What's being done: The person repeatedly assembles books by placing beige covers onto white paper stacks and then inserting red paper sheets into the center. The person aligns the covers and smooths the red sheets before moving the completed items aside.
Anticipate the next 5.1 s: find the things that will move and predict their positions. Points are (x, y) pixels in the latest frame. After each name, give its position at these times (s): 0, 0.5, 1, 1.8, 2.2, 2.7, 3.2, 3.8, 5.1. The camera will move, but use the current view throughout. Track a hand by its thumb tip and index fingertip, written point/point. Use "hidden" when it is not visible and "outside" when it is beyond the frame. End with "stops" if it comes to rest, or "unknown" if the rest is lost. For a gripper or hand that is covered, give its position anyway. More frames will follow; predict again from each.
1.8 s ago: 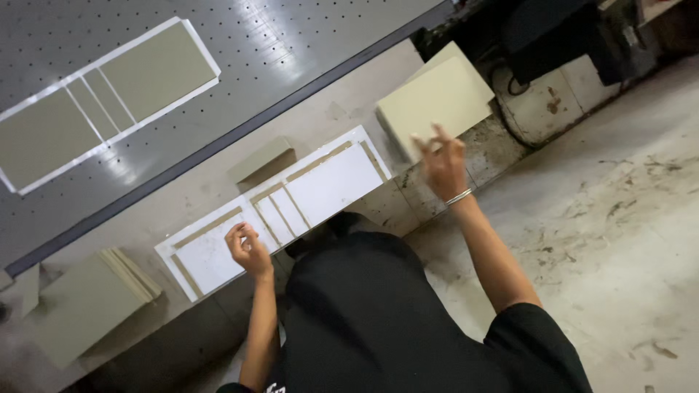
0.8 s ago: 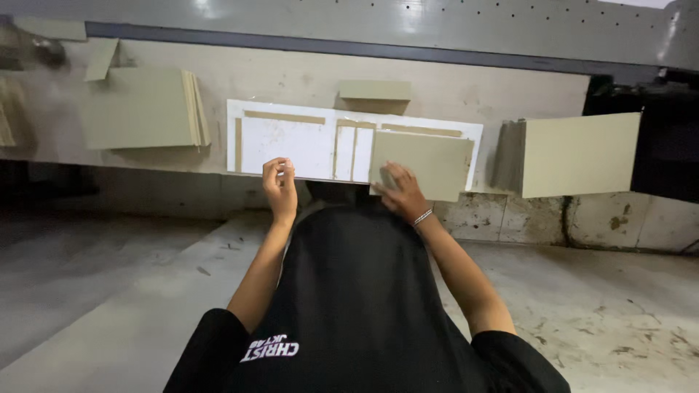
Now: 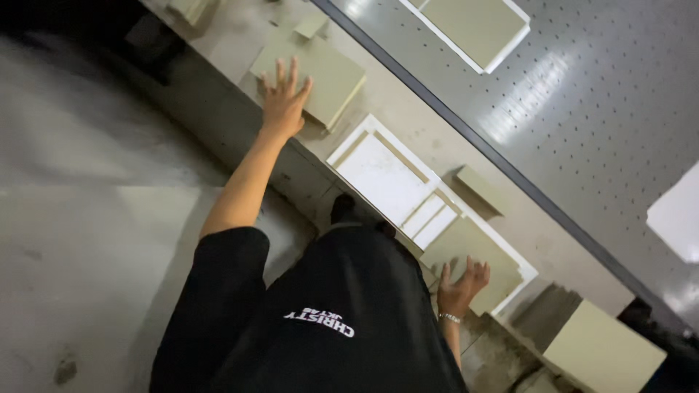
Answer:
large beige cover board: (308, 74) (316, 91) (378, 186) (379, 183) (380, 182) (381, 177) stops
narrow beige spine strip: (481, 189) (481, 189) (481, 189) (481, 189) (481, 189) (481, 184) (506, 195) (475, 240) (445, 225)
narrow beige spine strip: hidden hidden hidden hidden hidden hidden (479, 177) (493, 192) (437, 212)
left hand: (301, 120)/(310, 78) (330, 108)/(337, 90) (377, 228)/(392, 226) (379, 221)/(393, 223) (368, 217)/(402, 214) (363, 217)/(403, 211) (398, 180)/(401, 163) (475, 176)/(481, 178) (425, 232)/(434, 218)
right hand: (447, 265)/(469, 255) (468, 261)/(487, 260) (466, 269)/(488, 267) (474, 265)/(495, 262) (475, 243)/(495, 238) (482, 199)/(495, 181) (498, 206)/(519, 196) (463, 247)/(482, 243) (423, 237)/(445, 227)

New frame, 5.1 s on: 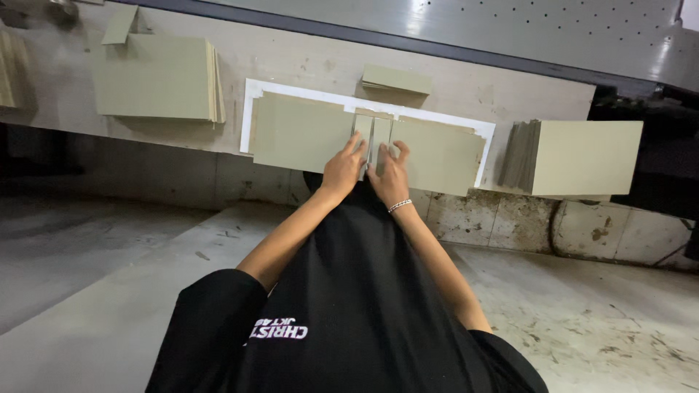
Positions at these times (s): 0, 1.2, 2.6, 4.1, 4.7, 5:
red paper sheet with white back: (690, 13) (690, 13) (690, 13) outside outside outside
left hand: (364, 160)/(365, 143) (362, 153)/(367, 129) (341, 142)/(334, 123) (298, 163)/(292, 162) (343, 107)/(324, 86) (342, 48)/(334, 40)
right hand: (368, 166)/(382, 144) (375, 158)/(382, 123) (413, 166)/(431, 142) (447, 15)/outside outside outside

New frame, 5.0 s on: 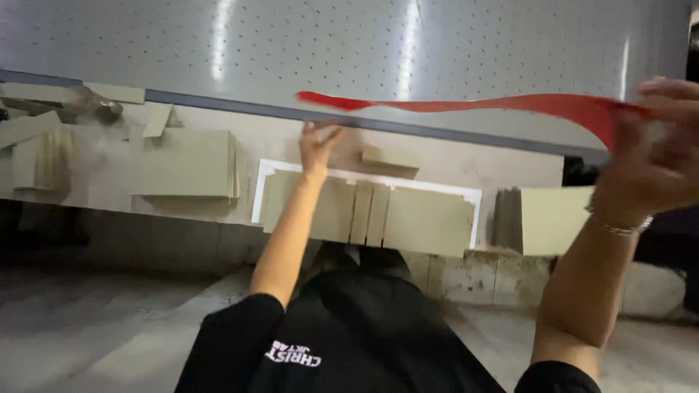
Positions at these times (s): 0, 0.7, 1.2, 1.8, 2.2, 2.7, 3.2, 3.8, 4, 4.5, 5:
red paper sheet with white back: (470, 105) (441, 212) (440, 205) (435, 203) (409, 202) (345, 214) (337, 210) (343, 209) (347, 210) (365, 198) (366, 200)
left hand: (343, 130)/(336, 124) (258, 197)/(263, 182) (263, 202)/(272, 181) (262, 200)/(270, 179) (263, 204)/(272, 181) (265, 203)/(270, 180) (263, 200)/(268, 177) (263, 199)/(267, 175) (265, 198)/(269, 175) (272, 193)/(267, 172) (375, 202)/(360, 181)
right hand: (623, 98)/(641, 104) (468, 222)/(472, 217) (462, 221)/(468, 210) (462, 222)/(469, 209) (465, 220)/(469, 210) (461, 222)/(467, 209) (463, 218)/(468, 206) (461, 219)/(466, 207) (464, 220)/(469, 208) (319, 208)/(320, 184) (430, 199)/(447, 180)

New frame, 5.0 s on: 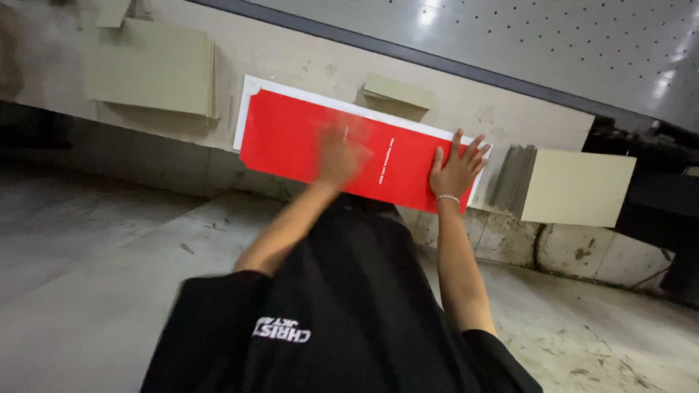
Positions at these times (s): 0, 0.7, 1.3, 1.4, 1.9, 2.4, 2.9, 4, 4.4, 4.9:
large beige cover board: hidden hidden hidden hidden hidden hidden outside (512, 6) stops
red paper sheet with white back: (360, 150) (358, 151) (361, 155) (360, 154) (362, 156) (376, 126) outside outside stops
large beige cover board: (577, 188) (577, 188) (577, 188) (577, 188) (577, 188) (577, 188) (577, 188) (579, 187) (581, 185) (489, 186)
left hand: (375, 146)/(361, 119) (306, 120)/(301, 94) (351, 172)/(347, 134) (353, 204)/(365, 168) (350, 180)/(367, 177) (260, 107)/(255, 102) outside (338, 151)/(335, 150) (346, 149)/(343, 149) (341, 152)/(338, 153)
right hand: (436, 148)/(460, 129) (309, 146)/(306, 118) (414, 158)/(442, 142) (369, 200)/(382, 161) (380, 195)/(373, 168) (514, 164)/(519, 160) outside (536, 227)/(549, 203) (531, 219)/(545, 198) (458, 208)/(453, 194)

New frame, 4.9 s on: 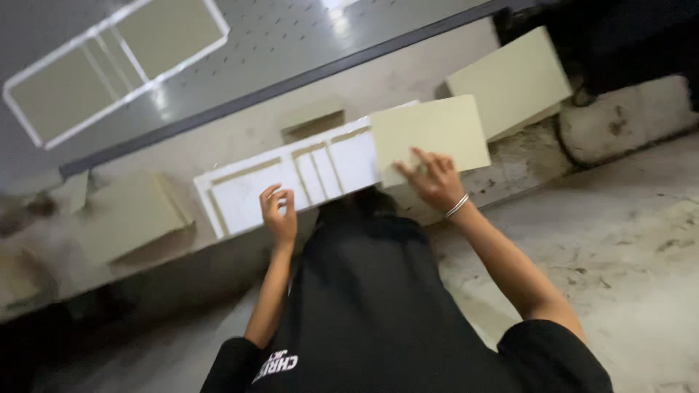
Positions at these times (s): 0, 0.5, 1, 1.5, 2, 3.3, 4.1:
large beige cover board: (429, 139) (377, 159) (373, 156) stops
large beige cover board: (129, 216) (129, 216) (129, 216) (120, 221) (254, 209) (251, 199) (245, 198)
left hand: (290, 191)/(288, 193) (277, 206)/(277, 210) (179, 223)/(173, 227) (133, 250)/(126, 243) (276, 233)/(277, 224) (283, 216)/(271, 195) (271, 191)/(253, 174)
right hand: (410, 174)/(396, 166) (361, 188)/(352, 182) (365, 193)/(343, 183) (365, 197)/(346, 185) (368, 195)/(344, 182) (360, 201)/(345, 174) (338, 186)/(329, 157)

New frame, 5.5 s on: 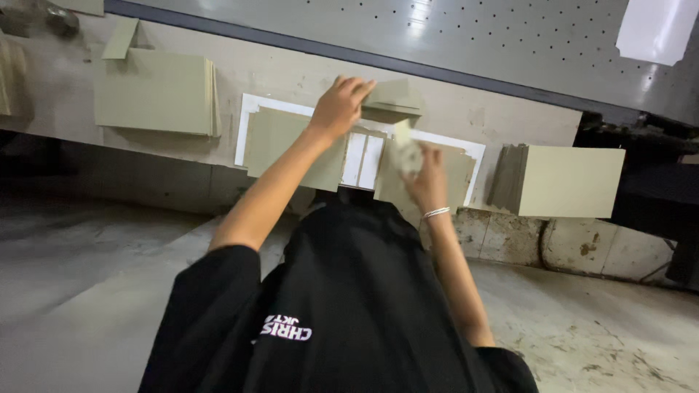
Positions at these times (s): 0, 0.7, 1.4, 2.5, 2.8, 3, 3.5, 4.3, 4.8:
large beige cover board: (431, 177) (431, 177) (431, 177) (426, 173) (421, 173) (423, 174) (424, 174) (425, 175) (417, 175)
narrow beige spine strip: (406, 147) (374, 160) (372, 158) (368, 163) stops
narrow beige spine strip: (384, 92) (355, 155) (353, 154) (351, 161) stops
left hand: (355, 104)/(376, 84) (356, 183)/(357, 164) (354, 180)/(355, 163) (356, 180)/(358, 143) (332, 166)/(323, 134) (347, 176)/(346, 149) (359, 175)/(358, 144) (362, 167)/(356, 143) (311, 180)/(298, 164)
right hand: (403, 172)/(416, 145) (363, 183)/(374, 164) (366, 181)/(375, 160) (364, 174)/(375, 139) (390, 170)/(413, 139) (394, 183)/(413, 153) (405, 182)/(429, 159) (387, 163)/(403, 136) (375, 40)/outside

